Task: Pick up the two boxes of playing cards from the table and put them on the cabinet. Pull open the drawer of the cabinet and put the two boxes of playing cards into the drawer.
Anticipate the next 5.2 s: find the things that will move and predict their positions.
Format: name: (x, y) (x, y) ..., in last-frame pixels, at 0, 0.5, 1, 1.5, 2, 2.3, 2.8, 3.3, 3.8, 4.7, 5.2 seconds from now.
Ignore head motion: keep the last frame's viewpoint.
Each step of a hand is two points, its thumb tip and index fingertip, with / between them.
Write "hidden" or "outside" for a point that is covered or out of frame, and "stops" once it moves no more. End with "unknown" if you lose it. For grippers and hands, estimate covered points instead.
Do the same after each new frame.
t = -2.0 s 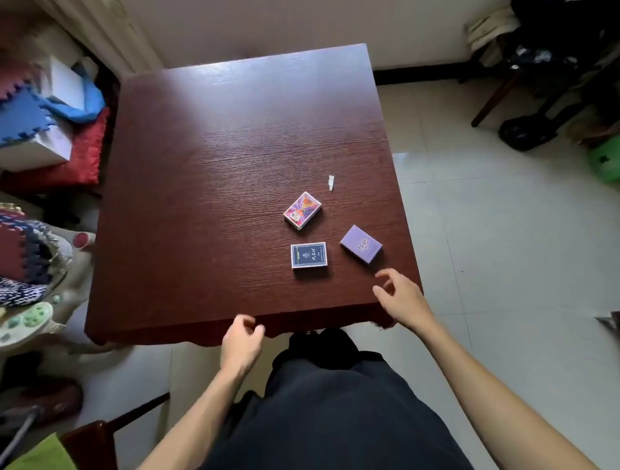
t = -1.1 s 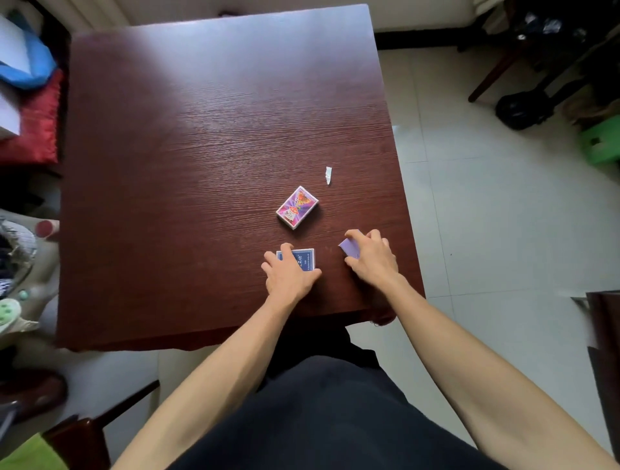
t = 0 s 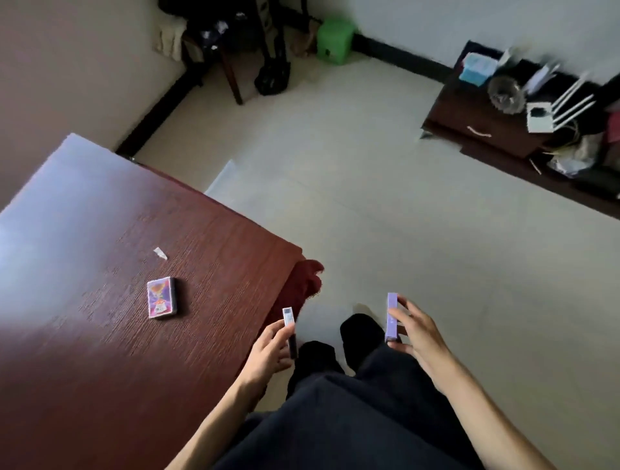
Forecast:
dark blue playing card box: (290, 331) (414, 281) (457, 228) (482, 145) (527, 89) (533, 60) (516, 15) outside (509, 34) (458, 92) (457, 92)
lavender playing card box: (391, 317) (507, 313) (535, 272) (550, 201) (580, 142) (587, 106) (576, 66) (576, 46) (542, 53) (465, 97) (464, 98)
left hand: (295, 328)/(297, 326) (429, 280)/(426, 282) (473, 219)/(465, 232) (497, 133)/(487, 146) (544, 75)/(530, 90) (547, 46)/(535, 62) (527, 4)/(519, 21) outside (526, 28)/(504, 39) (455, 99)/(457, 84) (457, 101)/(456, 85)
right hand: (389, 312)/(388, 299) (519, 304)/(523, 293) (553, 257)/(550, 253) (569, 180)/(566, 182) (601, 120)/(597, 121) (611, 81)/(604, 82) (596, 38)/(585, 46) (596, 20)/(588, 27) (553, 29)/(549, 38) (466, 93)/(470, 86) (466, 90)/(474, 79)

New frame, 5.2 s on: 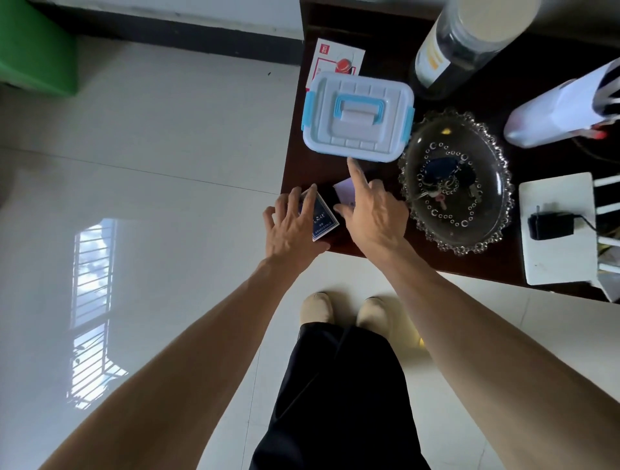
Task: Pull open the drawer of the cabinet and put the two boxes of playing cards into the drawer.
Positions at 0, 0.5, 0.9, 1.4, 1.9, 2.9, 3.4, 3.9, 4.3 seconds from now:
dark wooden cabinet drawer: hidden hidden (399, 261) (404, 265) (406, 268) (401, 281) (393, 315) (383, 343) (381, 353)
left hand: (326, 246)/(310, 188) (342, 276)/(327, 277) (352, 248)/(356, 253) (360, 257)/(355, 257) (350, 259)/(351, 261) (349, 275)/(352, 282) (340, 314)/(345, 321) (335, 347)/(327, 350) (334, 354)/(331, 364)
right hand: (339, 207)/(357, 160) (399, 319)/(402, 303) (402, 292)/(407, 263) (395, 305)/(406, 274) (467, 282)/(447, 294) (477, 300)/(462, 312) (466, 338)/(455, 351) (453, 369)/(443, 385) (451, 377)/(441, 399)

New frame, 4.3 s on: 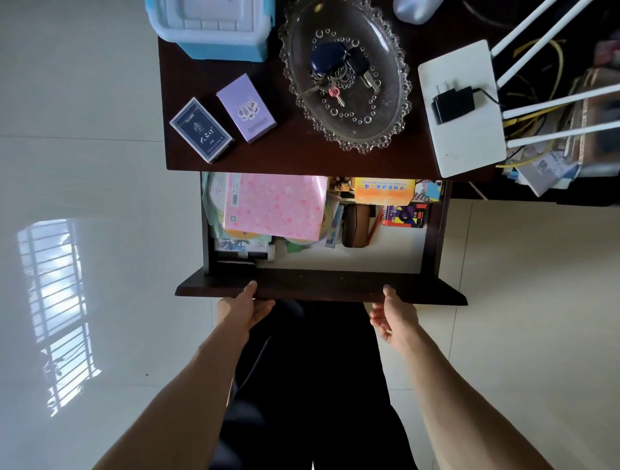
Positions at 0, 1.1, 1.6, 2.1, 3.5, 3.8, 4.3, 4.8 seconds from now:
dark blue playing card box: (201, 130) (204, 128) (204, 140) (251, 238) (299, 252) (304, 254) (324, 278) (370, 257)
lavender playing card box: (246, 108) (238, 114) (248, 131) (325, 242) (405, 237) stops
left hand: (257, 285)/(259, 298) (219, 158)/(194, 95) (218, 166)/(192, 113) (267, 246)/(235, 214) (314, 262)/(292, 230) (317, 278)/(293, 226) (330, 304)/(324, 225) (331, 272)/(320, 245)
right hand: (384, 291)/(375, 313) (263, 125)/(221, 69) (268, 144)/(239, 95) (308, 264)/(338, 222) (391, 235)/(408, 237) (355, 244)/(363, 232) (324, 294)/(324, 251) (355, 272)/(379, 247)

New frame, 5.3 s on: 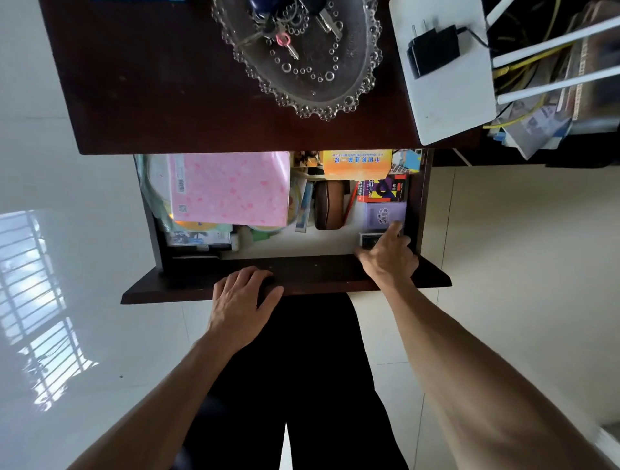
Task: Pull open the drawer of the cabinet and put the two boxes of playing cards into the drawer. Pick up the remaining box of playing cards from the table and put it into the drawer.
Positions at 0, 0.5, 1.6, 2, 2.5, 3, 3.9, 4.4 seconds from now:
left hand: (278, 288)/(272, 274) (278, 288)/(270, 275) (254, 301)/(256, 299) unknown
right hand: (352, 249)/(393, 231) (368, 248)/(387, 241) (368, 274)/(365, 274) outside unknown

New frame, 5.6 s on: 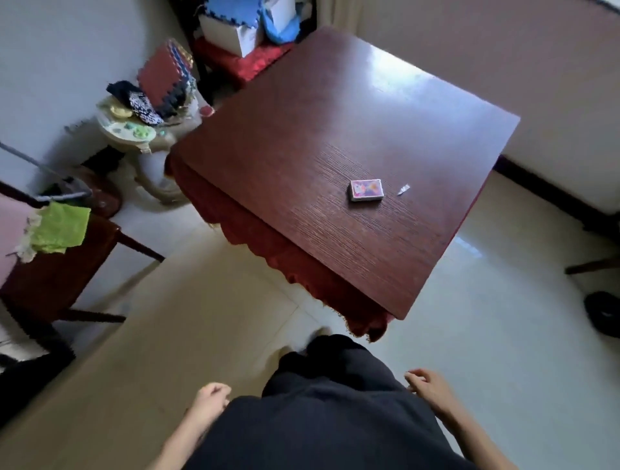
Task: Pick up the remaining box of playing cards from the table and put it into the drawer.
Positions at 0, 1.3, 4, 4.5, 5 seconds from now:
multicolored pink playing card box: (366, 190) (363, 184) outside outside outside
left hand: (225, 396)/(229, 398) (258, 235)/(261, 239) outside outside outside
right hand: (408, 383)/(405, 386) (348, 184)/(370, 174) outside outside outside

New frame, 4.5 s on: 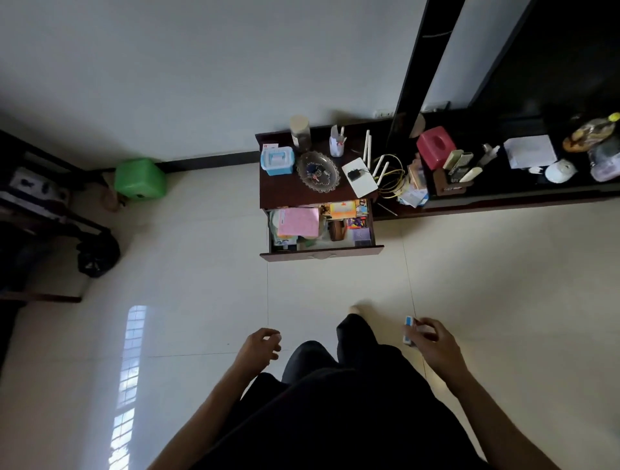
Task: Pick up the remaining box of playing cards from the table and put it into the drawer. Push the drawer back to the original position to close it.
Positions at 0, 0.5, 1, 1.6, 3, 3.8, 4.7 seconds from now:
multicolored pink playing card box: (412, 331) (376, 230) (338, 189) (342, 222) (348, 226) (346, 218) (346, 218)
left hand: (277, 339)/(280, 340) (250, 312)/(254, 317) (270, 232)/(274, 236) (303, 254)/(301, 244) (305, 251)/(303, 248) (289, 251)/(292, 253) (289, 241)/(293, 243)
right hand: (405, 331)/(414, 328) (371, 237)/(383, 244) (341, 206)/(350, 211) (342, 233)/(352, 231) (349, 236)/(355, 238) (358, 249)/(355, 256) (358, 238)/(355, 243)

